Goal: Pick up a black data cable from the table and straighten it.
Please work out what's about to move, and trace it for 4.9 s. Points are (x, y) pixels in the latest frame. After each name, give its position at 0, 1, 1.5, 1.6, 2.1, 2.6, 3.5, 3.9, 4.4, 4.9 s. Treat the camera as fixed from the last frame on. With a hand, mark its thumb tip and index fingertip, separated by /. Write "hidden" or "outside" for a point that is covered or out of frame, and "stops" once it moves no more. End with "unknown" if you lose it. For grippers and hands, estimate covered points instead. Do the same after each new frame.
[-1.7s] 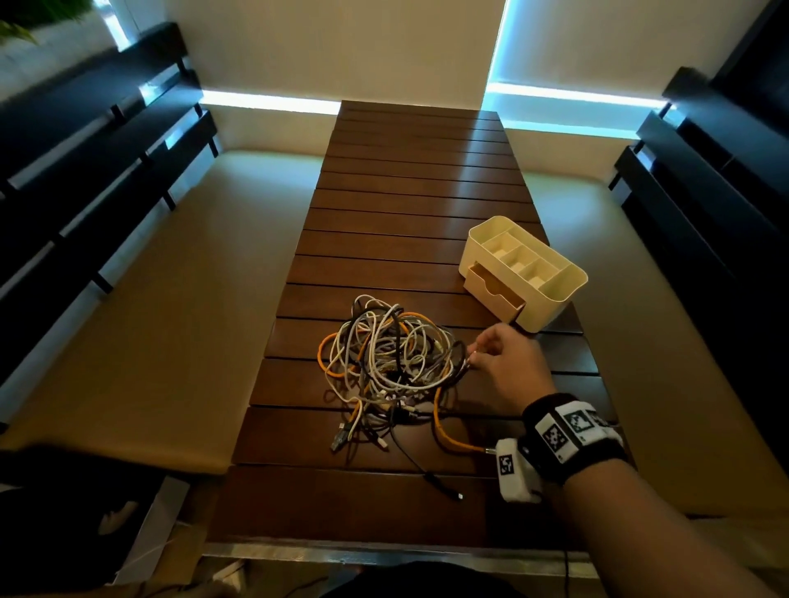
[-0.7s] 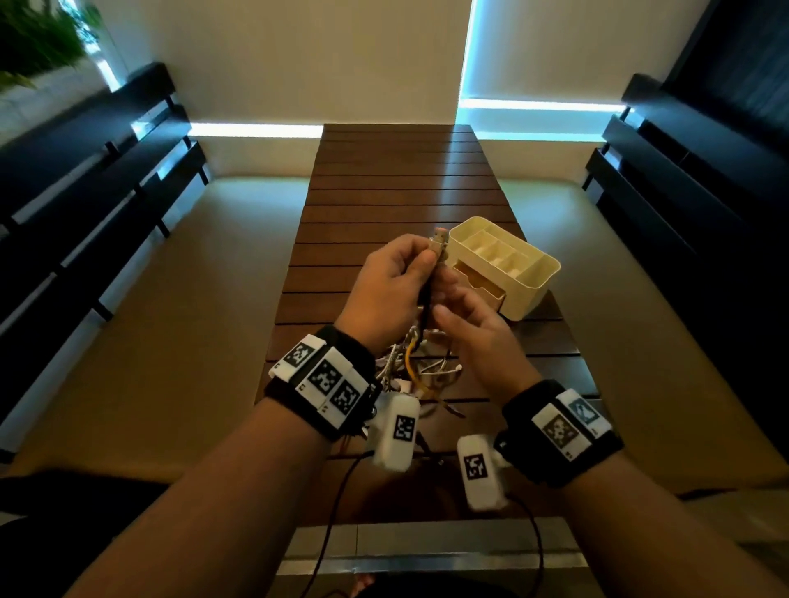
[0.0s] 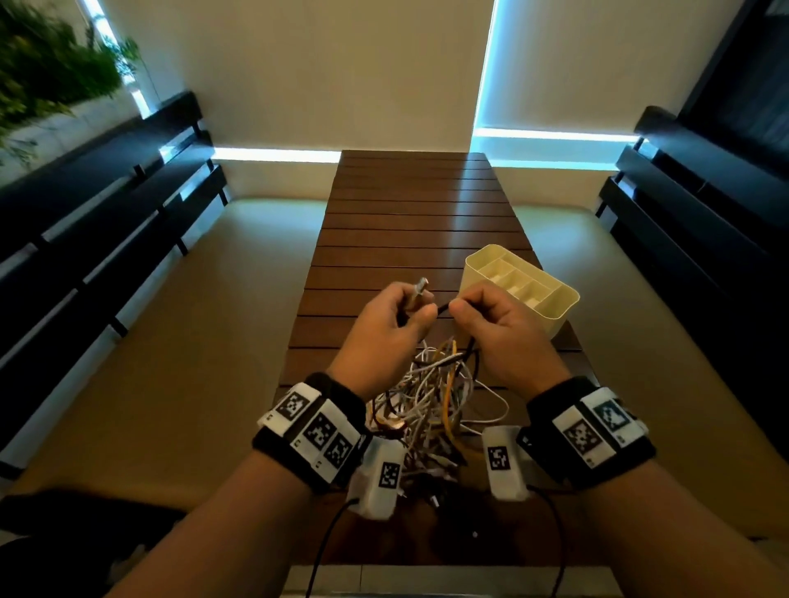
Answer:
black data cable: (441, 309) (407, 353) (433, 279) (412, 281) (455, 308) (406, 276) (464, 291) (383, 314) (408, 282) (380, 269)
tangled pile of cables: (425, 401) (437, 407) (433, 411) (429, 413) (429, 406) (426, 410) (437, 416) (431, 413) (426, 396) (417, 405)
left hand: (429, 309)/(434, 304) (373, 285)/(381, 293) (421, 252)/(424, 278) (391, 253)/(398, 279) (425, 309)/(425, 331) (366, 269)/(378, 291) (420, 305)/(425, 271) (350, 246)/(365, 261) (398, 287)/(410, 285) (353, 250)/(369, 273)
right hand: (452, 302)/(449, 312) (436, 319)/(439, 323) (453, 321)/(443, 346) (457, 324)/(448, 344) (432, 308)/(431, 309) (444, 313)/(440, 337) (434, 289)/(432, 293) (440, 314)/(431, 338) (417, 278)/(414, 285) (422, 298)/(418, 325)

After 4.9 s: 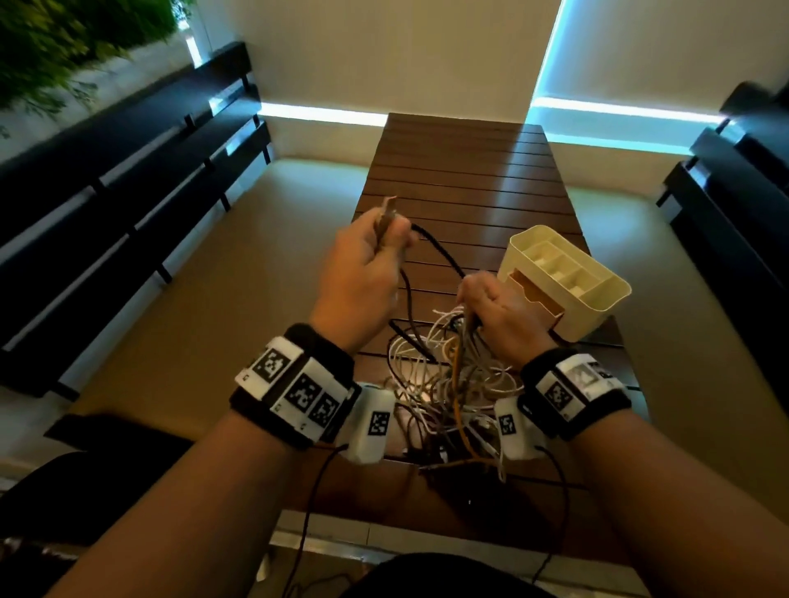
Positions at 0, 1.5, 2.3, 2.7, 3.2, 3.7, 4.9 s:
black data cable: (425, 239) (489, 289) (455, 302) (458, 339) (410, 434) (402, 429) (408, 456)
tangled pile of cables: (446, 382) (473, 380) (465, 385) (465, 385) (465, 385) (463, 362) (456, 372)
left hand: (401, 216)/(415, 242) (465, 290)/(458, 308) (432, 283)/(436, 312) (451, 290)/(461, 315) (435, 308)/(447, 332) (391, 299)/(429, 311) (388, 311)/(417, 322)
right hand: (465, 274)/(457, 302) (471, 285)/(466, 282) (481, 302)/(488, 269) (487, 348)/(481, 351) (464, 421)/(459, 386) (427, 419)/(414, 380) (459, 410)/(450, 399)

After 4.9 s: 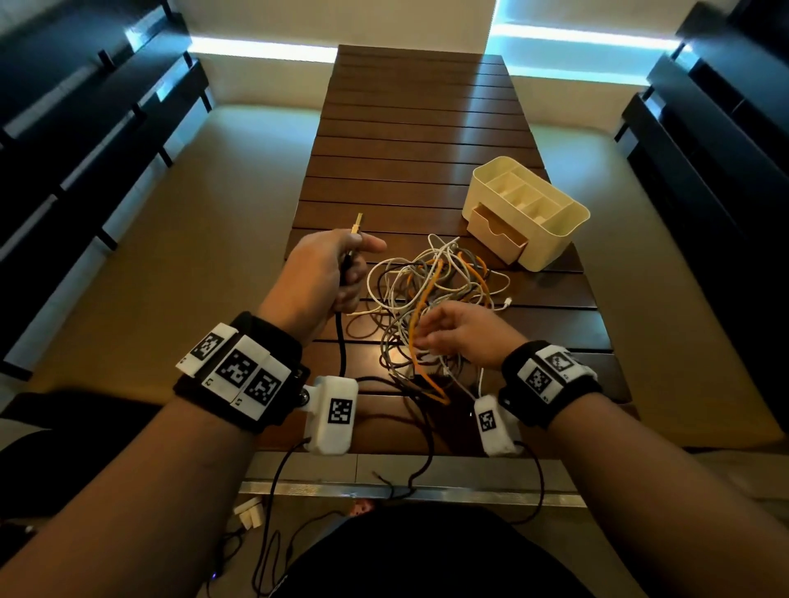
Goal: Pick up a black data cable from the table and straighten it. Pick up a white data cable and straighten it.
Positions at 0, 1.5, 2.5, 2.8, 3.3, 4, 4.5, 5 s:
black data cable: (382, 380) (386, 367) (385, 329) (404, 307) (401, 306) (380, 300) (376, 300) (382, 242)
white data cable: hidden (474, 294) (430, 223) (424, 216) (417, 212) (393, 245) (390, 265) (435, 229)
tangled pile of cables: (425, 302) (425, 316) (430, 314) (433, 312) (419, 323) stops
left hand: (350, 238)/(381, 249) (368, 235)/(388, 247) (424, 226)/(441, 217) (425, 223)/(439, 214) (414, 201)/(431, 204) (381, 186)/(404, 181) (347, 153)/(366, 185) (417, 238)/(416, 237)
right hand: (430, 338)/(421, 329) (478, 291)/(478, 290) (429, 233)/(436, 220) (431, 229)/(427, 214) (425, 257)/(416, 227) (411, 255)/(402, 254) (404, 277)/(399, 292) (425, 235)/(421, 237)

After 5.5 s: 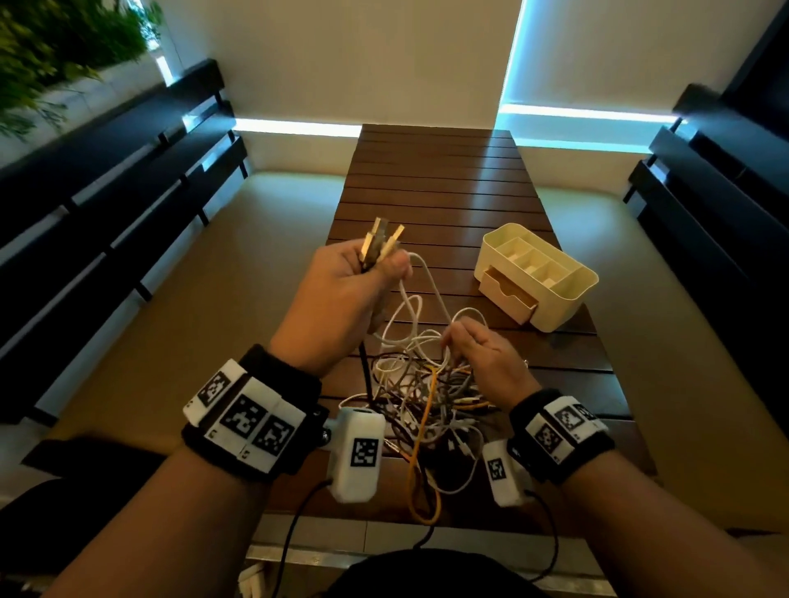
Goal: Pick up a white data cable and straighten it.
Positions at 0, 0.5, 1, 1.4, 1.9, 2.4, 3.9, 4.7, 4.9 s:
black data cable: (367, 376) (362, 412) (372, 377) (368, 429) (363, 371) (367, 447) (373, 439) (372, 470) (374, 466)
white data cable: (414, 290) (405, 327) (421, 254) (417, 274) (430, 265) (416, 307) (416, 266) (427, 310) (439, 349)
tangled pile of cables: (425, 395) (425, 395) (430, 391) (442, 380) (434, 392) (445, 377) (424, 388) (432, 397) (432, 397)
left hand: (400, 254)/(404, 281) (377, 277)/(378, 291) (396, 236)/(399, 264) (367, 293)/(373, 310) (409, 251)/(415, 272) (365, 284)/(372, 302) (393, 250)/(397, 273) (404, 314)/(406, 346) (398, 312)/(409, 339)
right hand: (452, 321)/(439, 346) (437, 319)/(439, 321) (446, 305)/(439, 331) (455, 270)/(449, 279) (438, 298)/(434, 320) (455, 263)/(452, 270) (431, 316)/(429, 326) (455, 327)/(449, 322) (467, 359)/(464, 372)

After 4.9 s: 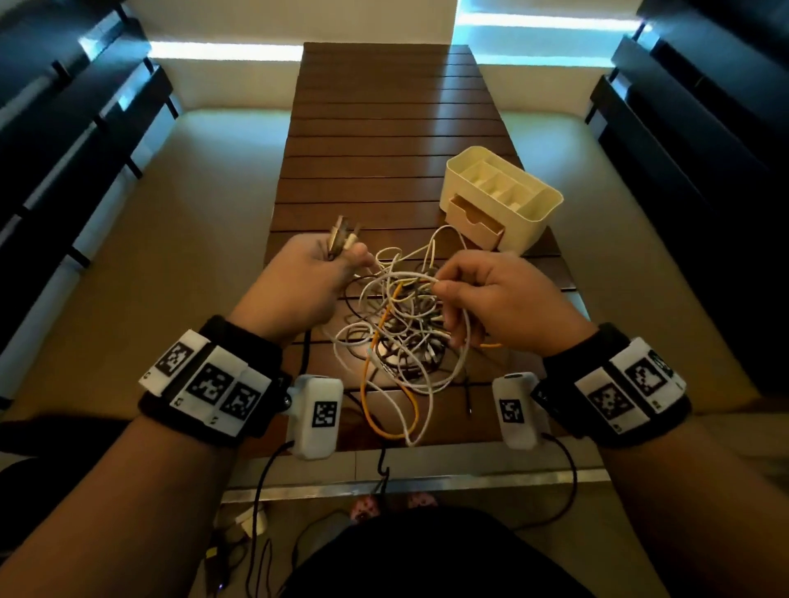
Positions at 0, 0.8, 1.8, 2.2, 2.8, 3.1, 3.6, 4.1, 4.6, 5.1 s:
black data cable: (351, 397) (333, 383) (340, 336) (341, 350) (343, 356) (343, 357) (341, 361) (338, 372) (325, 348) (317, 328)
white data cable: (407, 275) (323, 355) (325, 350) (348, 222) (351, 227) (339, 222) (343, 228) (352, 225) (313, 201) (265, 185)
white data cable: hidden (431, 353) (415, 259) (385, 248) (378, 250) (378, 256) (371, 261) (369, 264) (354, 269) (348, 258)
tangled pile of cables: (404, 330) (404, 330) (398, 314) (390, 315) (392, 309) (391, 315) (388, 322) (380, 315) (372, 306) (372, 306)
left hand: (360, 241)/(374, 268) (323, 252)/(338, 276) (333, 226)/(367, 240) (354, 226)/(371, 241) (365, 223)/(378, 236) (347, 222)/(371, 240) (360, 223)/(372, 244) (372, 218)/(382, 225) (331, 194)/(354, 219) (272, 174)/(311, 197)
right hand: (437, 282)/(435, 296) (425, 360)/(436, 363) (420, 234)/(423, 233) (387, 248)/(388, 231) (379, 243)/(382, 230) (380, 243)/(383, 233) (373, 247)/(372, 241) (376, 241)/(362, 226) (350, 291)/(351, 259) (448, 269)/(446, 268)

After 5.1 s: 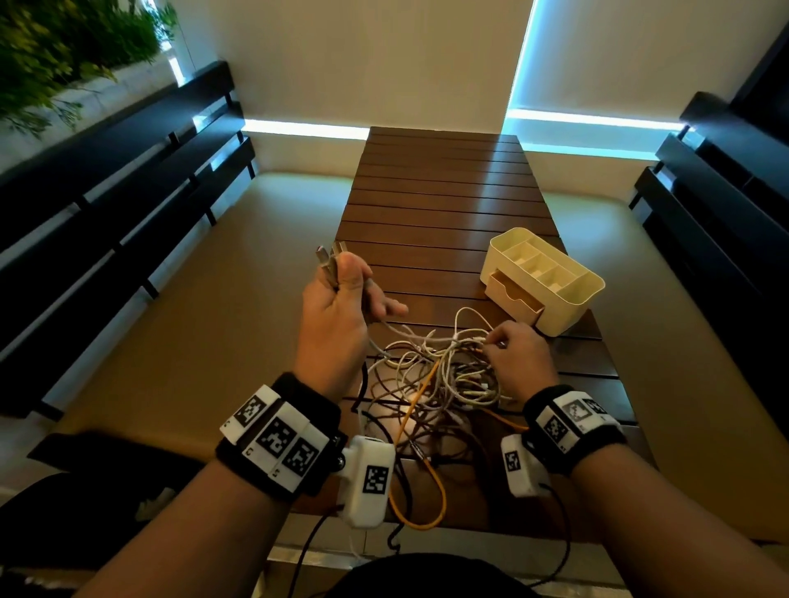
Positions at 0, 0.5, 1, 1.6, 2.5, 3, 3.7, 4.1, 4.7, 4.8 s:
black data cable: (361, 392) (373, 385) (342, 378) (375, 357) (379, 416) (341, 363) (339, 383) (371, 431) (339, 376) (341, 369)
white data cable: (335, 261) (349, 245) (354, 359) (385, 354) (359, 370) (363, 368) (349, 380) (344, 382) (357, 381) (353, 383)
white data cable: (397, 330) (396, 349) (421, 321) (439, 265) (423, 295) (414, 273) (416, 285) (413, 308) (408, 294) (394, 282)
tangled pile of cables: (438, 380) (438, 380) (449, 372) (460, 346) (451, 376) (447, 381) (430, 387) (430, 387) (422, 413) (422, 403)
left hand: (343, 253)/(372, 274) (358, 240)/(387, 268) (385, 264)/(382, 284) (433, 256)/(418, 281) (425, 300)/(413, 321) (380, 233)/(386, 269) (397, 268)/(402, 290) (416, 293)/(428, 284) (394, 248)/(386, 283) (374, 235)/(373, 274)
right hand: (486, 344)/(484, 343) (403, 364)/(398, 351) (449, 308)/(443, 320) (444, 285)/(436, 301) (429, 303)/(430, 307) (475, 350)/(474, 359) (428, 304)/(420, 309) (419, 316)/(409, 320) (412, 361)/(411, 367) (424, 350)/(421, 357)

